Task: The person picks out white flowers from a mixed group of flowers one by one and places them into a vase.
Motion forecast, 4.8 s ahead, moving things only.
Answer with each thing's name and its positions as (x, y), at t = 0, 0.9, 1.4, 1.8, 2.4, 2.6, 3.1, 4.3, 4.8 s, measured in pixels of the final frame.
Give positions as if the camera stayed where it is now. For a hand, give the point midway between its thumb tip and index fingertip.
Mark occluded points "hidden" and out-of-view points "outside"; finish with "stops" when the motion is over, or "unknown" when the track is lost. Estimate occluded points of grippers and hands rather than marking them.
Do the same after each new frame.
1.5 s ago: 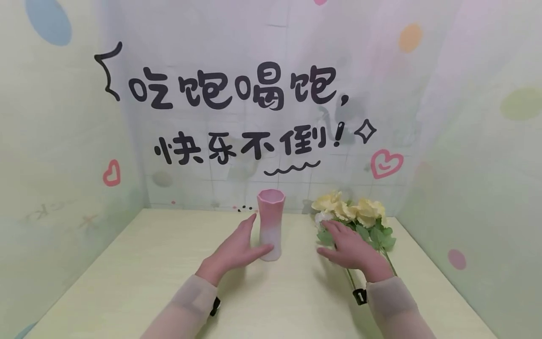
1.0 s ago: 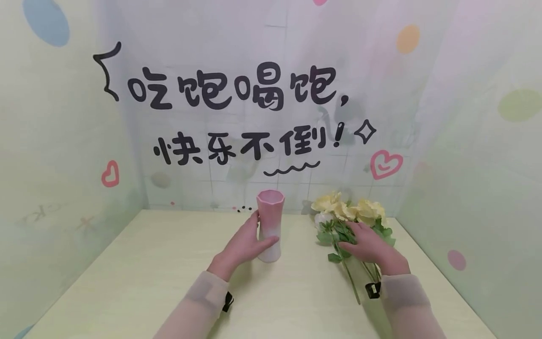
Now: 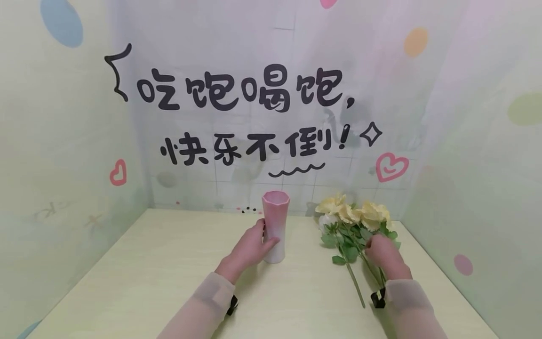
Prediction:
single yellow flower: (357, 228) (355, 219) (353, 212) (340, 203) (319, 202) (310, 211) (287, 250) stops

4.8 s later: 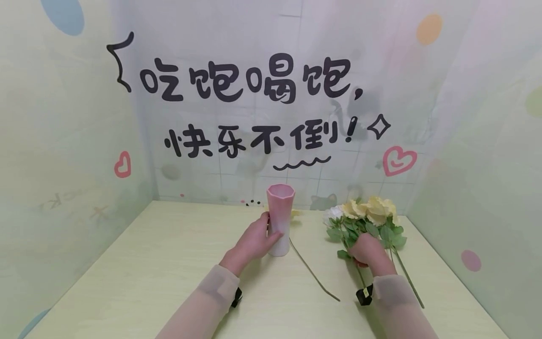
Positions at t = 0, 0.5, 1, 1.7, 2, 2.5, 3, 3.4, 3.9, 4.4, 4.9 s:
white rose with short leafy stem: (346, 240) (346, 240) (343, 238) (340, 227) (337, 219) (334, 211) (336, 203) (335, 200) (334, 197) (330, 193) (330, 193)
right hand: (345, 256) (344, 256) (343, 254) (335, 242) (332, 235) (331, 227) (331, 222) (329, 222) (328, 220) stops

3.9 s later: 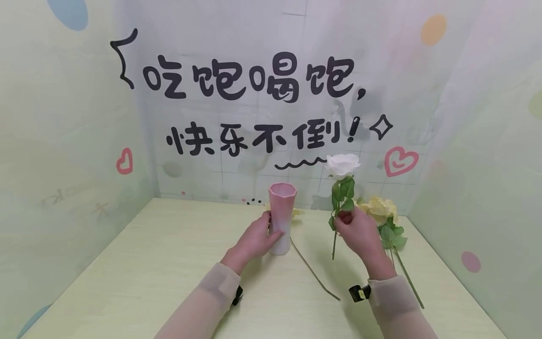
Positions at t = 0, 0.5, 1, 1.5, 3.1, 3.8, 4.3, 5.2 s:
white rose with short leafy stem: (341, 197) (337, 194) (338, 193) (337, 193) (361, 151) (321, 149) (298, 157) (281, 180)
right hand: (329, 219) (327, 216) (328, 216) (327, 216) (325, 158) (294, 171) (282, 179) (291, 186)

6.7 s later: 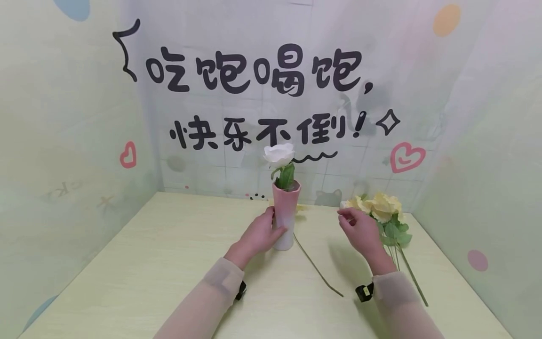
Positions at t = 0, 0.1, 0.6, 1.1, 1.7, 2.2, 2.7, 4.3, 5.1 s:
pinkish-white rose with long stem: (364, 232) (364, 232) (364, 232) (364, 232) (364, 232) (363, 232) (355, 229) (345, 202) (345, 197)
right hand: (332, 215) (337, 214) (358, 221) (364, 236) (367, 247) (365, 248) (354, 244) (341, 221) (340, 215)

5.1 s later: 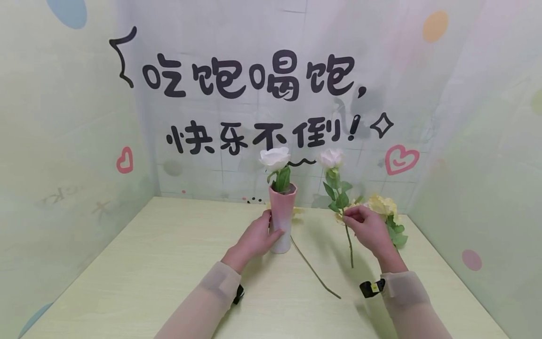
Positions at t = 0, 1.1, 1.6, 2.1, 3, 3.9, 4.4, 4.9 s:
pinkish-white rose with long stem: (340, 199) (336, 176) (349, 151) (374, 130) (345, 129) (299, 154) (300, 169) (301, 168)
right hand: (336, 217) (330, 197) (334, 176) (340, 157) (314, 157) (288, 177) (296, 186) (305, 200)

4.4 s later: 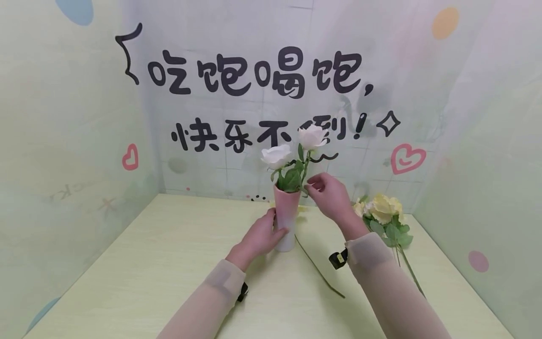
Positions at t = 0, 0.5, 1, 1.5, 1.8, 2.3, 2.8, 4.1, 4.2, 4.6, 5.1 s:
bunch of yellow flowers: (379, 216) (379, 216) (379, 216) (379, 216) (379, 216) (379, 216) (375, 218) (343, 218) (334, 218) (329, 219) (328, 221)
right hand: (301, 185) (309, 199) (315, 216) (324, 223) (339, 220) (370, 228) (386, 238) (342, 241) (338, 242) (334, 243) (351, 239)

